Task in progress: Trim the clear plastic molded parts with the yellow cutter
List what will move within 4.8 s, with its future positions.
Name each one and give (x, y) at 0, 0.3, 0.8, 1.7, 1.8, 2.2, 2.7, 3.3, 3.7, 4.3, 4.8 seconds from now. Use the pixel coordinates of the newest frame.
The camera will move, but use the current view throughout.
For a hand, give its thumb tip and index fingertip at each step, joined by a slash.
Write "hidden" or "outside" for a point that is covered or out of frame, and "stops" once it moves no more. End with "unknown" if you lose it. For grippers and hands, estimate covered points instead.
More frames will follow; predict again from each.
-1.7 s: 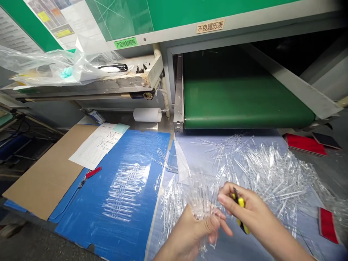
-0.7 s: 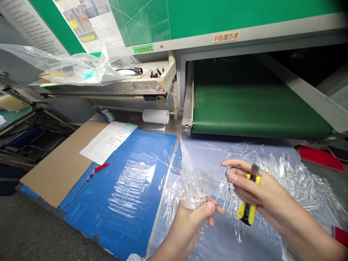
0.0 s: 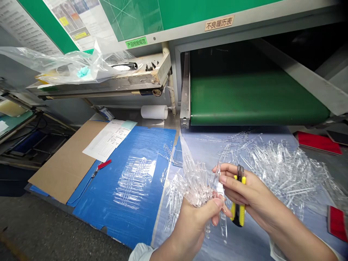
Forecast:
yellow and black cutter: (239, 197) (239, 196) (241, 205) (243, 208) (243, 208) (241, 204) (247, 207) (340, 260) (310, 237) (301, 237) (316, 236)
bunch of clear plastic parts: (198, 188) (198, 186) (195, 189) (194, 193) (194, 193) (195, 195) (207, 196) (220, 199) (229, 201) (230, 203) (226, 204)
clear plastic molded part: (220, 199) (219, 195) (214, 189) (215, 189) (215, 189) (215, 190) hidden hidden hidden hidden hidden
left hand: (221, 198)/(222, 201) (222, 197)/(221, 195) (216, 196)/(215, 200) (218, 197)/(218, 217) (218, 197)/(218, 216) (217, 198)/(215, 216) (232, 208)/(228, 215) (247, 212)/(238, 217) (264, 220)/(257, 232) (264, 218)/(253, 231) (254, 218)/(242, 212)
right hand: (217, 174)/(215, 173) (217, 174)/(221, 180) (224, 201)/(226, 216) (223, 201)/(224, 218) (222, 201)/(224, 219) (221, 200)/(223, 215) (229, 196)/(236, 208) (298, 220)/(308, 246) (270, 212)/(267, 229) (270, 215)/(263, 225) unknown

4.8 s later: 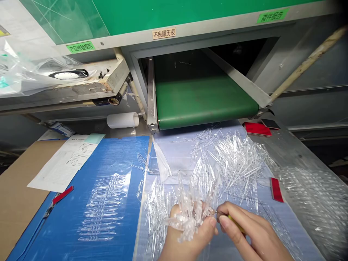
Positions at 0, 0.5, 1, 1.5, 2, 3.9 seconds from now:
yellow and black cutter: (260, 215) (269, 209) (240, 210) (280, 201) (276, 151) (226, 216)
bunch of clear plastic parts: (191, 210) (195, 198) (206, 197) (194, 200) (187, 195) (177, 212)
left hand: (213, 217)/(206, 213) (218, 206)/(213, 210) (226, 211)/(219, 218) (213, 210)/(209, 208) (205, 204)/(203, 207) (201, 215)/(204, 238)

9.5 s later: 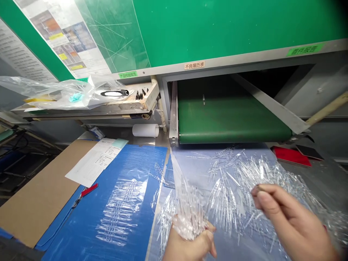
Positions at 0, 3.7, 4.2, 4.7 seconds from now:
bunch of clear plastic parts: hidden (189, 203) (182, 200) (185, 201)
clear plastic molded part: hidden (210, 228) (204, 228) (200, 219)
right hand: (256, 196)/(254, 199) (220, 193)/(214, 191) unknown

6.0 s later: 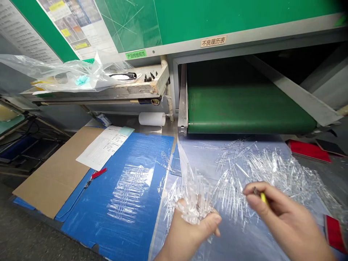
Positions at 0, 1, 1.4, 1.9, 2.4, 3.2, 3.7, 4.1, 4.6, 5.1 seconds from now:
yellow and black cutter: (262, 197) (194, 170) (214, 176) (264, 164) (239, 172) (236, 210) (246, 203) (240, 218) (231, 240) (234, 228)
bunch of clear plastic parts: (195, 202) (156, 206) (150, 203) (167, 198) (178, 195) (197, 204) (188, 196) (184, 186) (191, 187) (187, 191)
clear plastic molded part: hidden (167, 167) (172, 171) (194, 166) (225, 158) (222, 206) (222, 196) (203, 194) (206, 195) (204, 191)
left hand: (224, 216)/(220, 225) (165, 209)/(170, 207) (162, 207)/(162, 202) (180, 211)/(182, 206) (198, 205)/(198, 208) (226, 219)/(222, 216) (206, 198)/(201, 198) (207, 192)/(208, 193) (207, 194)/(205, 194) (209, 200)/(206, 196)
right hand: (242, 195)/(245, 201) (171, 173)/(172, 169) (185, 179)/(189, 177) (224, 154)/(226, 151) (219, 152)/(220, 159) (224, 182)/(220, 194) (236, 182)/(232, 187) unknown

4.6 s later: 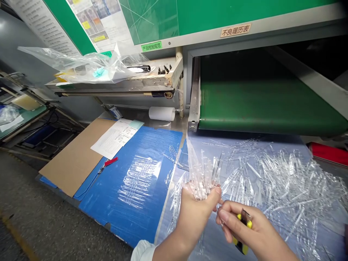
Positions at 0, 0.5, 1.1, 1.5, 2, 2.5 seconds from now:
yellow and black cutter: (241, 232) (245, 221) (250, 210) (250, 207) (253, 205) (255, 203)
bunch of clear plastic parts: (201, 180) (197, 183) (201, 190) (200, 194) (206, 198) (206, 187)
left hand: (218, 188)/(216, 188) (220, 192)/(217, 189) (225, 197)/(221, 195) (225, 200)/(219, 196) (230, 207)/(220, 204) (229, 199)/(227, 200)
right hand: (217, 208)/(229, 234) (235, 200)/(229, 211) (229, 203)/(230, 216) (228, 201)/(229, 213) (263, 175)/(259, 179) (229, 186)/(235, 202)

